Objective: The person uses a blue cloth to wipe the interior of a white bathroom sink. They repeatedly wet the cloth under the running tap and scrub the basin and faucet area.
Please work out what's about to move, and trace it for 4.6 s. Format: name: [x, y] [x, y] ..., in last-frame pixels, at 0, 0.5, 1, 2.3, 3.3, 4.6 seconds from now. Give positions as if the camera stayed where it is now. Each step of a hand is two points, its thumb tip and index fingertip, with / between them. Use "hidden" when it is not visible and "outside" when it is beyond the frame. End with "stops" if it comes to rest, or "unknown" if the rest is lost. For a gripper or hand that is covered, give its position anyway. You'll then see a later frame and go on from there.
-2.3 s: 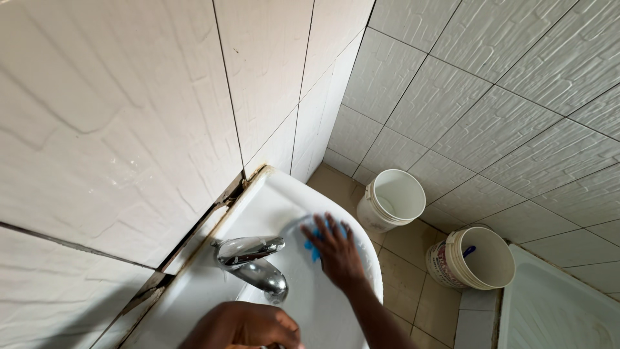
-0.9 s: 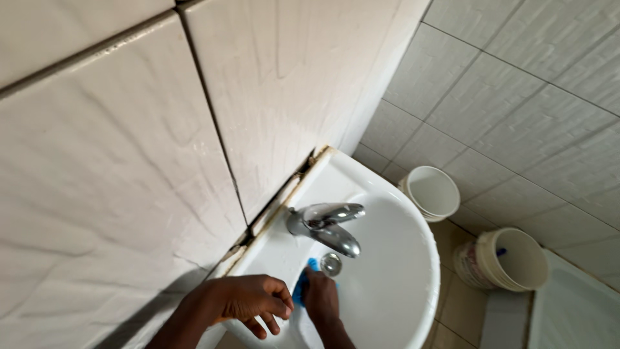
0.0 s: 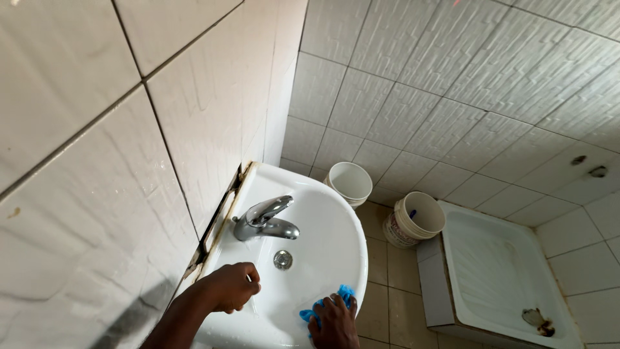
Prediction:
blue cloth: [329, 305] [225, 296] [230, 317] [322, 329] [312, 179] [324, 214]
left hand: [255, 289]/[251, 289] [246, 232]/[238, 222] [250, 250]/[244, 240] [306, 266]/[298, 258] [273, 187]/[267, 185] [287, 198]/[279, 196]
right hand: [311, 320]/[314, 311] [215, 319]/[214, 296] [218, 346]/[220, 312] [313, 347]/[309, 330] [310, 189]/[302, 172] [329, 238]/[315, 222]

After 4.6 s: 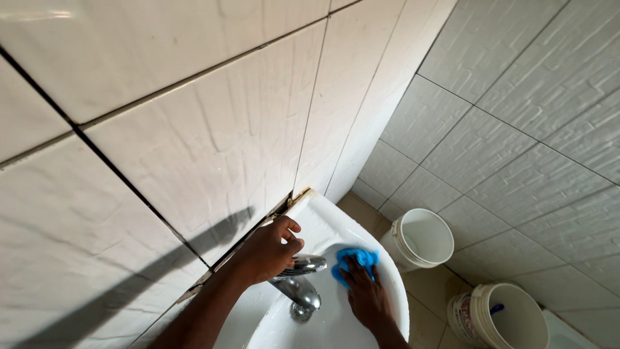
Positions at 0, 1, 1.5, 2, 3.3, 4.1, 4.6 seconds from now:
blue cloth: [355, 264] outside outside [181, 318] [196, 316] outside outside
left hand: [300, 244]/[297, 234] [259, 296]/[262, 286] [258, 323]/[265, 306] [222, 310]/[232, 291] [245, 305]/[252, 284] outside outside
right hand: [347, 295]/[340, 268] outside outside [160, 335]/[167, 305] [203, 301]/[208, 276] outside outside

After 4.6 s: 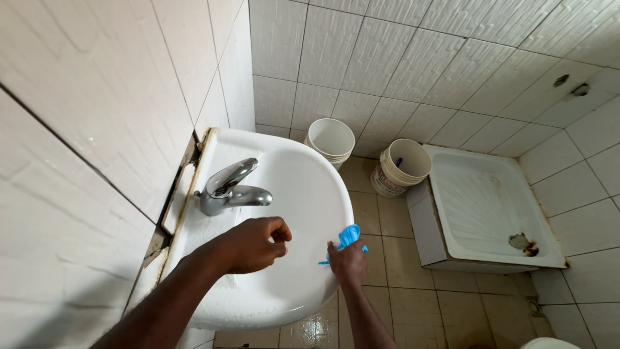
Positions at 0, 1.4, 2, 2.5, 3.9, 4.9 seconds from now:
blue cloth: [348, 240] [290, 158] [322, 178] [352, 228] [312, 164] [270, 183]
left hand: [283, 251]/[286, 243] [249, 162]/[247, 164] [260, 175]/[258, 174] [253, 215]/[251, 210] [237, 158]/[234, 157] [251, 168]/[248, 163]
right hand: [329, 244]/[354, 247] [285, 182]/[283, 150] [310, 193]/[323, 169] [335, 242]/[362, 222] [308, 181]/[309, 150] [282, 206]/[257, 191]

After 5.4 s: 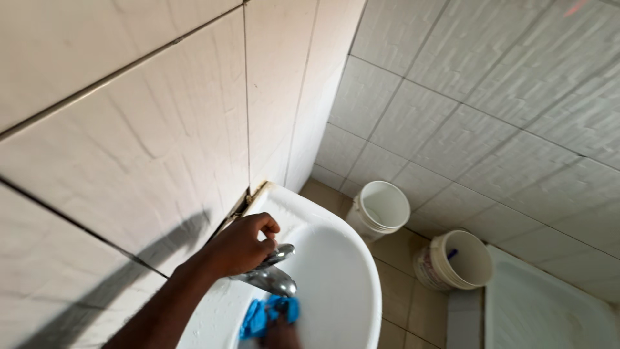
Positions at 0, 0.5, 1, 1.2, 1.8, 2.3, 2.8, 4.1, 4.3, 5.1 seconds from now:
blue cloth: [267, 315] [316, 333] outside outside outside outside outside outside outside outside
left hand: [272, 247]/[274, 235] [264, 301]/[268, 288] [246, 320]/[254, 303] [235, 320]/[242, 304] [241, 331]/[247, 313] outside/[251, 331] outside/[252, 340] [246, 343]/[260, 324] [233, 346]/[247, 329] [260, 331]/[279, 322]
right hand: [268, 320]/[265, 296] outside/[303, 328] outside outside outside outside outside outside outside outside

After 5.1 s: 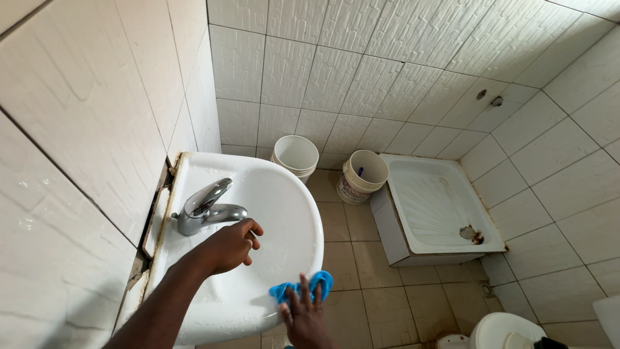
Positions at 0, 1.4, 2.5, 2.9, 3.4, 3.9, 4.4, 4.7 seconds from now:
blue cloth: [304, 288] [296, 183] [317, 206] [323, 256] [228, 293] [259, 295] [198, 315] [169, 265]
left hand: [246, 244]/[258, 236] [219, 165]/[223, 159] [238, 186]/[238, 184] [234, 223]/[234, 218] [220, 243]/[222, 237] [207, 251]/[209, 243] [229, 241]/[229, 231] [225, 240]/[227, 229]
right hand: [282, 303]/[288, 288] [299, 200]/[287, 199] [315, 219]/[312, 218] [308, 280]/[303, 272] [224, 304]/[230, 292] [258, 299]/[263, 290] [196, 324]/[196, 302] [174, 286]/[174, 271]

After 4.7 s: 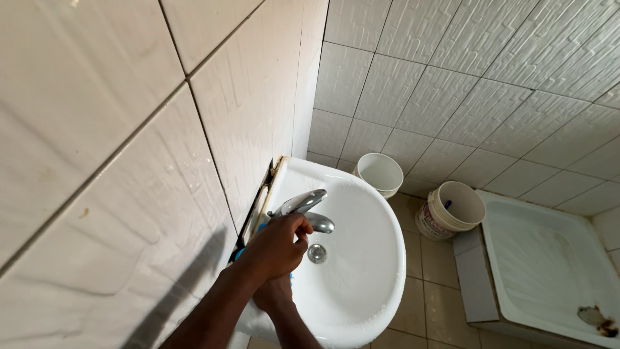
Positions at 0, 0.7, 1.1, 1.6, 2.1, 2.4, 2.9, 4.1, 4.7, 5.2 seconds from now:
blue cloth: [246, 248] [303, 293] [354, 291] [316, 283] [326, 211] [304, 295] [329, 214] [339, 322] [243, 317] [365, 267]
left hand: [302, 240]/[305, 231] [291, 237]/[292, 229] [293, 236]/[295, 231] [313, 206]/[313, 203] [299, 190]/[298, 192] [303, 190]/[302, 185] [304, 193]/[303, 190] [330, 276]/[330, 269] [293, 254]/[294, 247] [340, 218]/[339, 214]
right hand: [247, 268]/[249, 255] [303, 305]/[306, 304] [356, 304]/[355, 293] [325, 292]/[322, 290] [325, 219]/[322, 214] [318, 308]/[312, 301] [324, 221]/[324, 213] [340, 317]/[345, 313] [242, 316]/[245, 291] [358, 270]/[374, 241]

